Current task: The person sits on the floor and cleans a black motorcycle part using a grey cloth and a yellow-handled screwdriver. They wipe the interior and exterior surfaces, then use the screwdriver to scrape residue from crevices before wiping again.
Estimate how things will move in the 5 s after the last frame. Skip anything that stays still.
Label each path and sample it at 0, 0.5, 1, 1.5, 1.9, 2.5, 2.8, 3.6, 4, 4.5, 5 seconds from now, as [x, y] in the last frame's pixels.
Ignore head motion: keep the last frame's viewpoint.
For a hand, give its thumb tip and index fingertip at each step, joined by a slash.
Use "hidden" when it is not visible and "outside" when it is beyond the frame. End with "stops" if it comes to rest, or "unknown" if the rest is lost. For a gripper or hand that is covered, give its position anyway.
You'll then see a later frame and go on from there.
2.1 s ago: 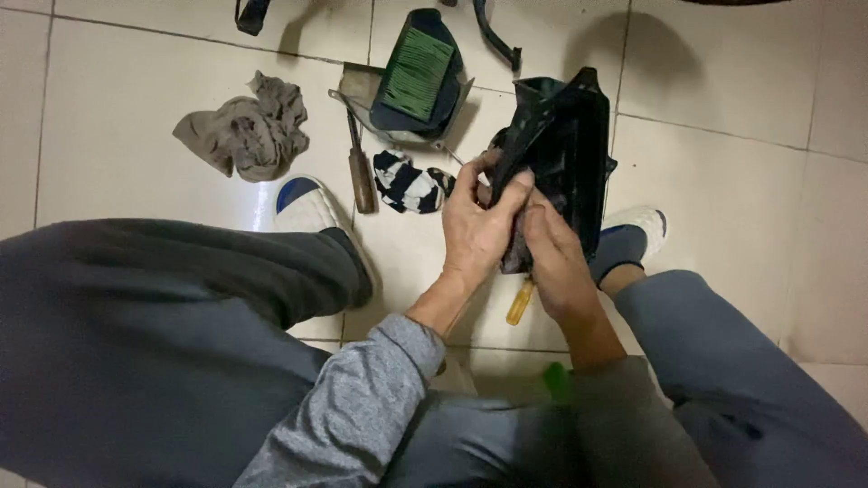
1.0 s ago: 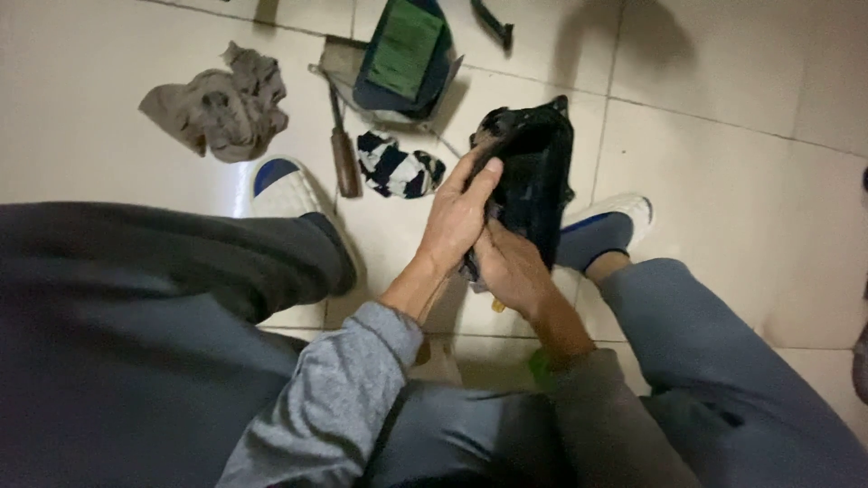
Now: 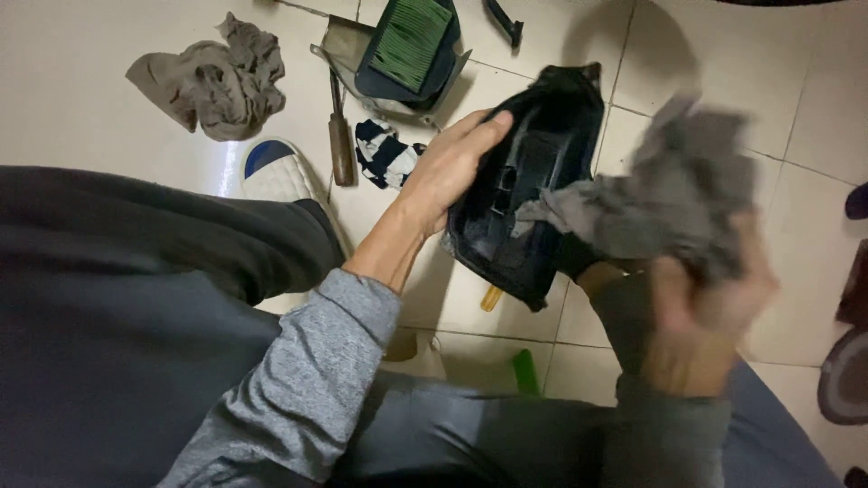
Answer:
black plastic motorcycle housing: [526, 183] [522, 224] [503, 225] [495, 240] [508, 254] [510, 249] [508, 243] [508, 245] [495, 224] [491, 229] [489, 237]
grey cloth: [665, 190] [580, 222] [567, 232] [524, 200] [541, 213] [553, 208] [543, 197] [597, 210] [613, 195] [521, 201] [517, 212]
left hand: [506, 117]/[518, 128] [518, 113]/[515, 135] [481, 170]/[500, 190] [486, 186]/[506, 199] [512, 184]/[522, 206] [512, 191]/[518, 212] [507, 177]/[518, 192] [502, 180]/[511, 185] [478, 175]/[493, 194] [495, 175]/[510, 185] [486, 182]/[501, 197]
right hand: [733, 216]/[733, 189] [538, 223]/[574, 198] [564, 212]/[592, 194] [529, 248]/[520, 206] [558, 250]/[555, 183] [539, 222]/[547, 232] [531, 215]/[540, 200] [630, 212]/[674, 199] [651, 200]/[654, 173] [504, 221]/[506, 200] [521, 225]/[516, 200]

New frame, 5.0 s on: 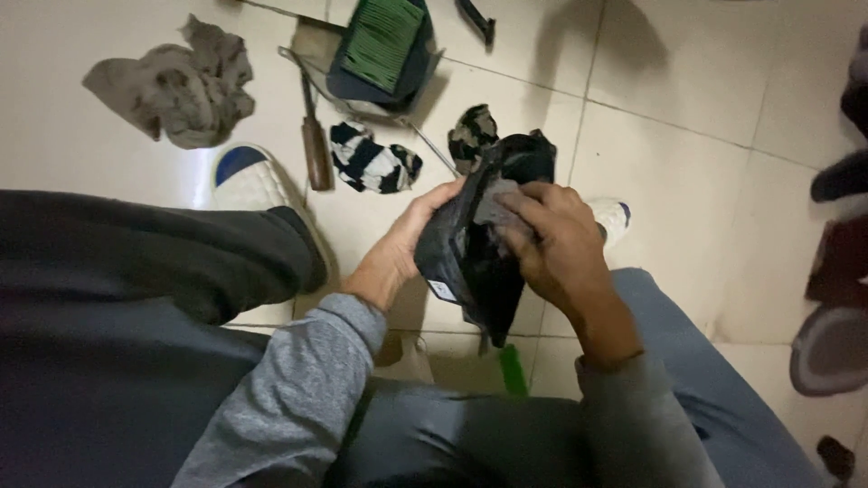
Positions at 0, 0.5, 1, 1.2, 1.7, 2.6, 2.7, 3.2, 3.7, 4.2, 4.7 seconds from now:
black plastic motorcycle housing: [475, 237] [485, 246] [424, 211] [439, 221] [450, 205] [485, 199] [491, 201] [496, 220] [493, 210] [489, 208] [492, 203]
grey cloth: [502, 213] [536, 209] [461, 167] [472, 179] [484, 167] [537, 197] [545, 193] [554, 180] [553, 200] [556, 190] [548, 196]
yellow-handled screwdriver: [480, 287] [488, 276] [494, 269] [491, 266] [604, 194] [498, 239] [509, 233] [562, 232] [515, 251] [537, 236] [513, 243]
left hand: [469, 182]/[485, 196] [470, 185]/[484, 202] [421, 169]/[436, 175] [416, 163]/[432, 167] [417, 171]/[435, 171] [467, 176]/[484, 189] [470, 176]/[485, 191] [467, 178]/[485, 180] [473, 181]/[489, 193] [470, 171]/[486, 187] [485, 175]/[496, 188]
right hand: [506, 225]/[500, 200] [534, 197]/[546, 164] [465, 282]/[493, 280] [467, 286]/[491, 281] [613, 227]/[610, 204] [498, 286]/[510, 233] [513, 283]/[527, 225] [574, 280]/[578, 228] [523, 287]/[531, 268] [535, 278]/[544, 238] [517, 270]/[522, 243]

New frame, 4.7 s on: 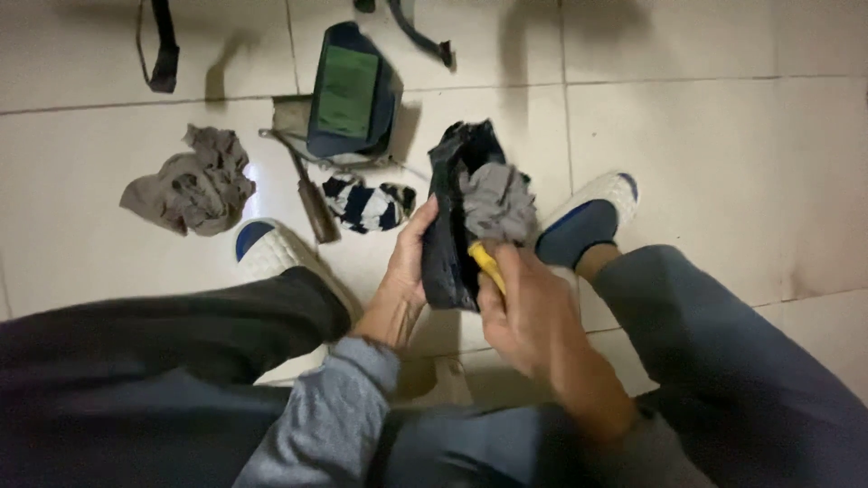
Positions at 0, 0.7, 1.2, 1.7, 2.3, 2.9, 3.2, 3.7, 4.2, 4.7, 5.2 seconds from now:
black plastic motorcycle housing: [461, 220] [467, 234] [463, 232] [470, 239] [476, 248] [468, 240] [473, 247] [468, 264] [476, 273] [470, 264] [470, 256]
grey cloth: [498, 203] [494, 190] [496, 194] [496, 177] [517, 184] [480, 216] [479, 225] [504, 251] [518, 262] [502, 253] [498, 244]
yellow-handled screwdriver: [480, 255] [507, 235] [481, 238] [544, 186] [565, 167] [500, 217] [546, 258] [517, 279] [519, 285] [510, 293] [528, 291]
left hand: [444, 197]/[464, 204] [433, 196]/[452, 201] [447, 201]/[467, 208] [438, 199]/[457, 207] [433, 210]/[454, 216] [437, 209]/[460, 214] [442, 205]/[466, 211] [458, 215]/[485, 229] [475, 221]/[503, 232] [463, 209]/[489, 226] [450, 200]/[477, 197]
right hand: [485, 282]/[487, 254] [513, 264]/[517, 231] [484, 254]/[483, 234] [559, 207]/[562, 189] [540, 198]/[554, 192] [498, 254]/[499, 220] [555, 285]/[545, 245] [527, 303]/[518, 273] [529, 306]/[533, 299] [527, 316]/[513, 293] [556, 320]/[545, 276]

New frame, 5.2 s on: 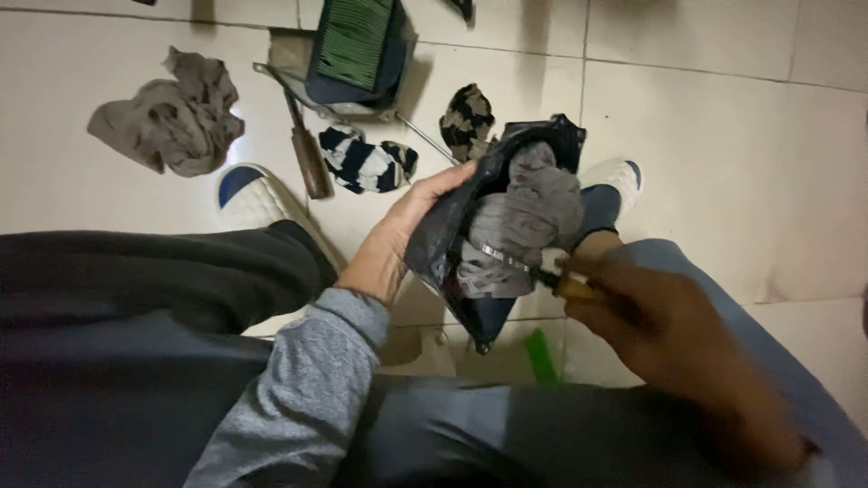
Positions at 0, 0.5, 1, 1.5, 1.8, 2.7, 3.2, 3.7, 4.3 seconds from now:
black plastic motorcycle housing: [488, 233] [498, 239] [502, 245] [506, 235] [504, 241] [493, 233] [500, 239] [504, 252] [511, 257]
grey cloth: [522, 224] [533, 233] [536, 236] [540, 222] [541, 228] [532, 219] [552, 224] [559, 237] [565, 248]
yellow-handled screwdriver: [549, 278] [549, 275] [564, 256] [528, 287] [558, 258] [556, 273] [530, 267] [543, 278] [546, 289]
left hand: [476, 169]/[503, 170] [488, 178]/[513, 191] [498, 179]/[526, 191] [492, 174]/[508, 187] [496, 175]/[523, 191] [481, 172]/[510, 167] [498, 180]/[518, 192] [506, 189]/[521, 207] [520, 200]/[531, 219]
right hand: [576, 311]/[569, 263] [571, 306]/[546, 273] [579, 274]/[568, 244] [516, 315]/[518, 232] [562, 280]/[565, 246] [592, 327]/[571, 267] [556, 320]/[537, 259] [568, 309]/[548, 273] [571, 326]/[555, 292]

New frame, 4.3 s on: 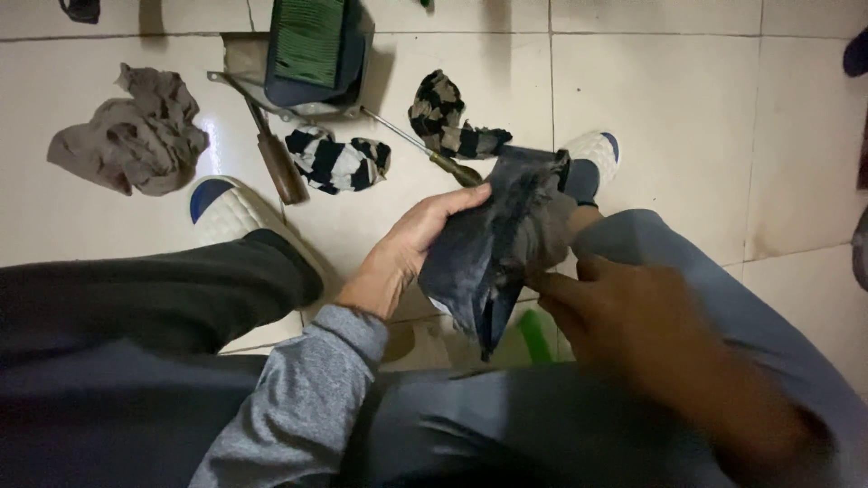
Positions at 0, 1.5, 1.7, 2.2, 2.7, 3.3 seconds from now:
black plastic motorcycle housing: [486, 247] [475, 229] [479, 235] [477, 241] [475, 215] [487, 210]
grey cloth: [537, 233] [519, 190] [523, 193] [530, 205] [512, 176] [530, 171]
yellow-handled screwdriver: [522, 277] [530, 239] [528, 235] [507, 241] [543, 251] [563, 216]
left hand: [487, 189]/[503, 206] [463, 167]/[480, 175] [466, 167]/[482, 177] [476, 180]/[494, 197] [448, 177]/[460, 190] [442, 164]/[458, 174]
right hand: [550, 311]/[531, 278] [563, 279]/[544, 241] [555, 259]/[538, 223] [537, 269]/[516, 246] [553, 279]/[555, 227] [578, 239]/[581, 205]

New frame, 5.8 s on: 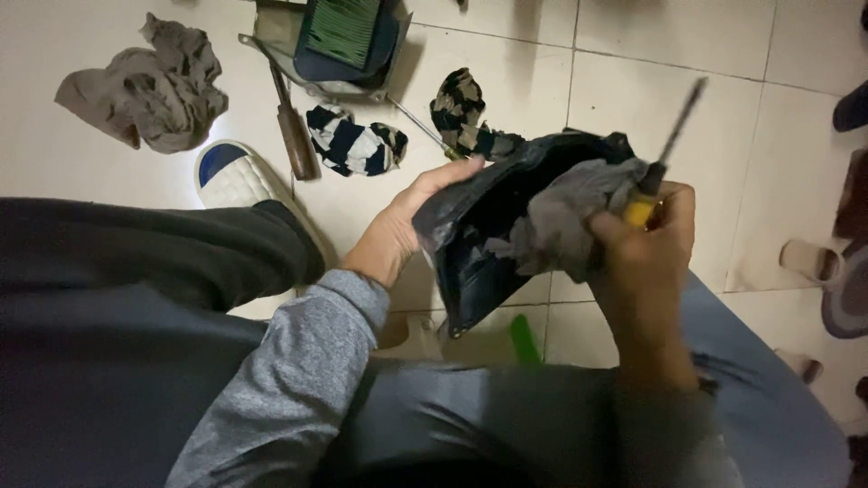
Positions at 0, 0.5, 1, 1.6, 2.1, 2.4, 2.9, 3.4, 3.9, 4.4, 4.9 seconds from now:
black plastic motorcycle housing: [505, 220] [507, 198] [536, 197] [524, 168] [524, 181] [541, 179] [535, 177] [542, 200] [535, 199] [532, 221] [526, 223]
grey cloth: [576, 217] [577, 206] [575, 209] [636, 192] [614, 198] [530, 209] [527, 195] [523, 212] [513, 215] [496, 250] [495, 243]
yellow-handled screwdriver: [651, 183] [663, 181] [648, 189] [762, 194] [741, 215] [630, 185] [568, 241] [486, 218] [493, 223] [499, 228] [519, 226]
left hand: [471, 162]/[498, 178] [418, 159]/[444, 148] [478, 179]/[474, 157] [419, 158]/[451, 161] [433, 166]/[462, 159] [439, 166]/[468, 164] [447, 162]/[465, 170] [475, 172]/[479, 163] [472, 168]/[477, 162] [499, 207]/[486, 181] [500, 194]/[500, 171]
right hand: [573, 216]/[632, 191] [594, 213]/[634, 191] [586, 218]/[618, 195] [663, 207]/[695, 185] [637, 225]/[697, 195] [602, 206]/[622, 201] [556, 261]/[564, 222] [514, 232]/[512, 239] [527, 228]/[529, 245] [513, 233]/[516, 242] [534, 228]/[536, 230]

